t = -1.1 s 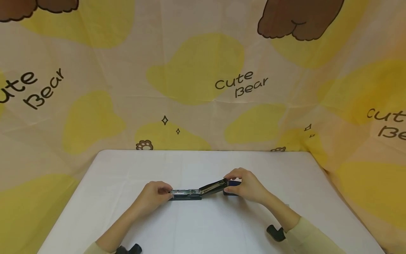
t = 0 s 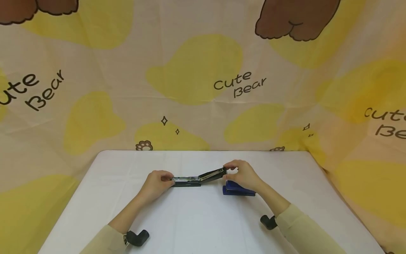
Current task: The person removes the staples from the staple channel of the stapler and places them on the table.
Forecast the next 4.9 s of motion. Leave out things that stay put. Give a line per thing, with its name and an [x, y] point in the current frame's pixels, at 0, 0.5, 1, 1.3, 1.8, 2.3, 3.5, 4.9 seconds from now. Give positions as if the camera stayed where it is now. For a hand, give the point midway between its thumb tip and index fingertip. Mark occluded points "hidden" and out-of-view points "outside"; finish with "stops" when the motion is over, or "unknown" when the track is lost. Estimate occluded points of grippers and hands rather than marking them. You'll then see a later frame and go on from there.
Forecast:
left hand: [171, 182] [171, 181] [172, 179] [172, 178] [176, 178] [192, 182] [219, 186] [225, 190]
right hand: [221, 173] [223, 174] [223, 172] [225, 171] [241, 175] [250, 182] [251, 192] [249, 195]

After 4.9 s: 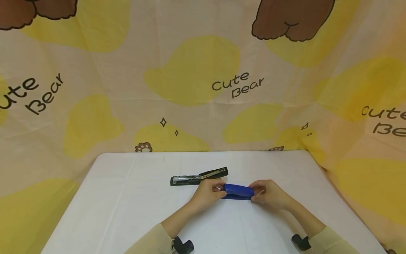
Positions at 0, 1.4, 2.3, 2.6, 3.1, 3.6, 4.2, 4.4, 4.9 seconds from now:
blue stapler: [237, 192] [228, 204] [222, 211] [220, 212] [219, 214] stops
left hand: [224, 190] [214, 203] [207, 210] [205, 212] [202, 214] [200, 215] stops
right hand: [248, 195] [239, 206] [234, 214] [232, 216] [230, 217] [226, 212] [214, 210] [211, 213] [209, 214]

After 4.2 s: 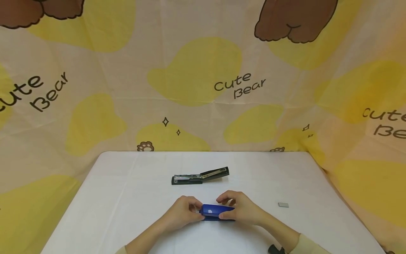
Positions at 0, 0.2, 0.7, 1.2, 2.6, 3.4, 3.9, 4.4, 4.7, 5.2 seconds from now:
right hand: [215, 209] [212, 212] [210, 213] [209, 213] [212, 210] [215, 210] [218, 209] [222, 208] [224, 208] [229, 208]

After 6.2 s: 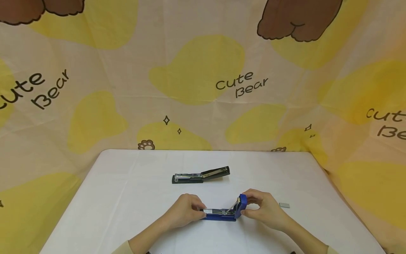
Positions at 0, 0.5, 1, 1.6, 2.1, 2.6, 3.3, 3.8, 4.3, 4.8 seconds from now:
right hand: [238, 207] [240, 208] [242, 208] [245, 209] [249, 210] [252, 211] [255, 215] [256, 213] [262, 192] [252, 192]

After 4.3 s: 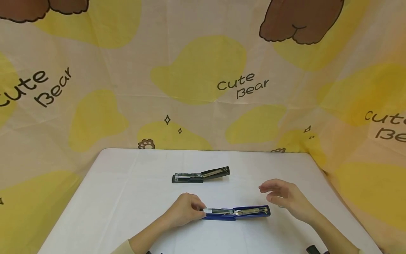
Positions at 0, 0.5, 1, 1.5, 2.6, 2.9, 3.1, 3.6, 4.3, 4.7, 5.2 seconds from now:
blue stapler: [235, 213] [235, 213] [235, 213] [226, 214] [242, 212] stops
right hand: [261, 192] [252, 192] [239, 200] [226, 207] [210, 216] [209, 216] [209, 215] [208, 213] [205, 212] [205, 212] [208, 211]

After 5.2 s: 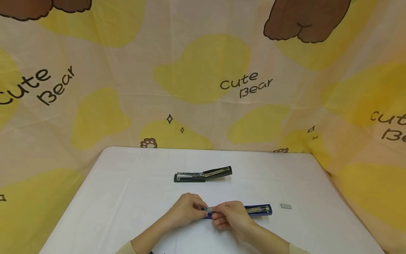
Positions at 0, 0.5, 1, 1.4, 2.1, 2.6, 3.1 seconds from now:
blue stapler: [245, 211] [222, 213] [234, 213] stops
silver strip of staples: [211, 209] [218, 203] [229, 199] [241, 196] [269, 192] [285, 199] [288, 211]
right hand: [210, 211] [217, 205] [230, 200] [241, 198] [272, 193] [287, 200] [290, 214]

